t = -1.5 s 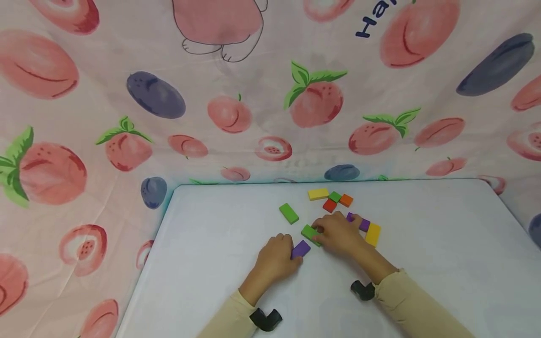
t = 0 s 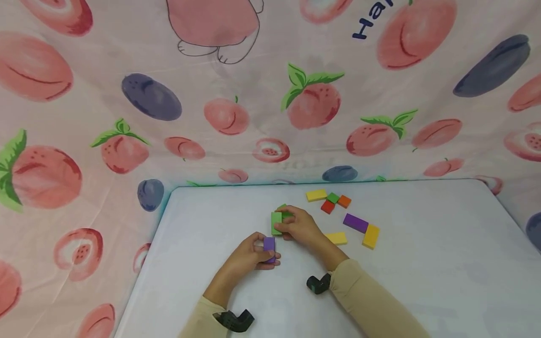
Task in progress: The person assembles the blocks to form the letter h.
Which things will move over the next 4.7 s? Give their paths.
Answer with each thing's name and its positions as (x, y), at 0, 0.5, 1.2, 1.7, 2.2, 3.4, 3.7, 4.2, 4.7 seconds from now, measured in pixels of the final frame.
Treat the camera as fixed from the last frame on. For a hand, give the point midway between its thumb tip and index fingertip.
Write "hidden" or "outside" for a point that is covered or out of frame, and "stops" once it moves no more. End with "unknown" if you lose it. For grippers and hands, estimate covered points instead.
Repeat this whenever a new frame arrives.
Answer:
green rectangular block: (276, 223) (272, 221) (269, 224) (268, 227) (268, 227) (267, 232) stops
right hand: (275, 219) (272, 216) (269, 219) (269, 220) (270, 221) (270, 230) (270, 232) stops

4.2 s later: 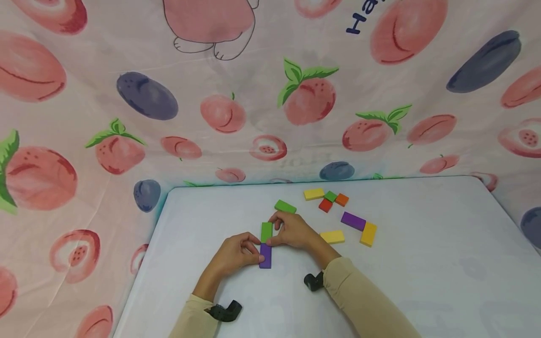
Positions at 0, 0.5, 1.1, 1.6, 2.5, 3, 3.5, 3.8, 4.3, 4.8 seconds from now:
left hand: (264, 251) (265, 250) (265, 249) (260, 240) (267, 244) stops
right hand: (269, 233) (270, 233) (270, 232) (275, 223) (330, 222) (338, 224) (339, 224) (339, 224) (339, 224) (338, 234)

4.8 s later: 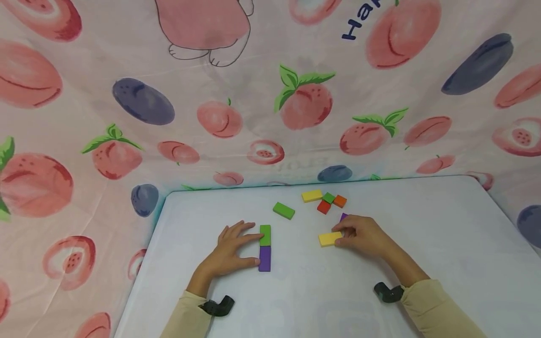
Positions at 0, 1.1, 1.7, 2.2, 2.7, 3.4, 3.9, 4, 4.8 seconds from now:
yellow rectangular block: (330, 238) (332, 239) (318, 232) (300, 228) (285, 225) (272, 216) (269, 210) stops
right hand: (336, 237) (334, 239) (321, 233) (302, 226) (286, 221) (274, 211) (272, 206) stops

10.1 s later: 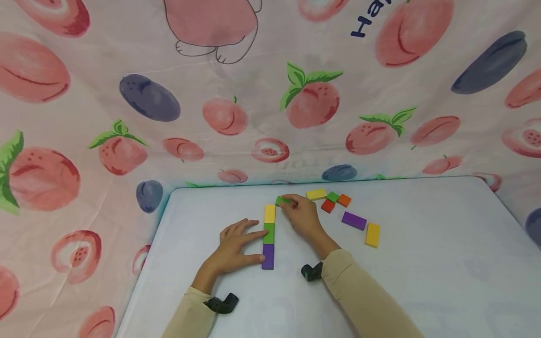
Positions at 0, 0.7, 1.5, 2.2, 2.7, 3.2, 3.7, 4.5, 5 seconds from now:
green rectangular block: (285, 201) (285, 202) (280, 196) (277, 191) (275, 192) (273, 193) stops
right hand: (281, 200) (290, 203) (283, 195) (277, 188) stops

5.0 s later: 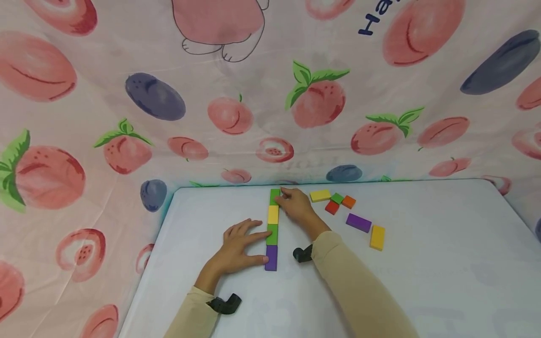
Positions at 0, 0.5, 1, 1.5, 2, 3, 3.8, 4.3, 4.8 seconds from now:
purple rectangular block: (359, 223) (359, 223) (359, 223) (359, 223) (358, 222) (356, 225) (336, 241) (324, 256) (322, 258)
right hand: (279, 192) (295, 187) (326, 190) (351, 212) (359, 220) (352, 221) (336, 237) (325, 251) (323, 253)

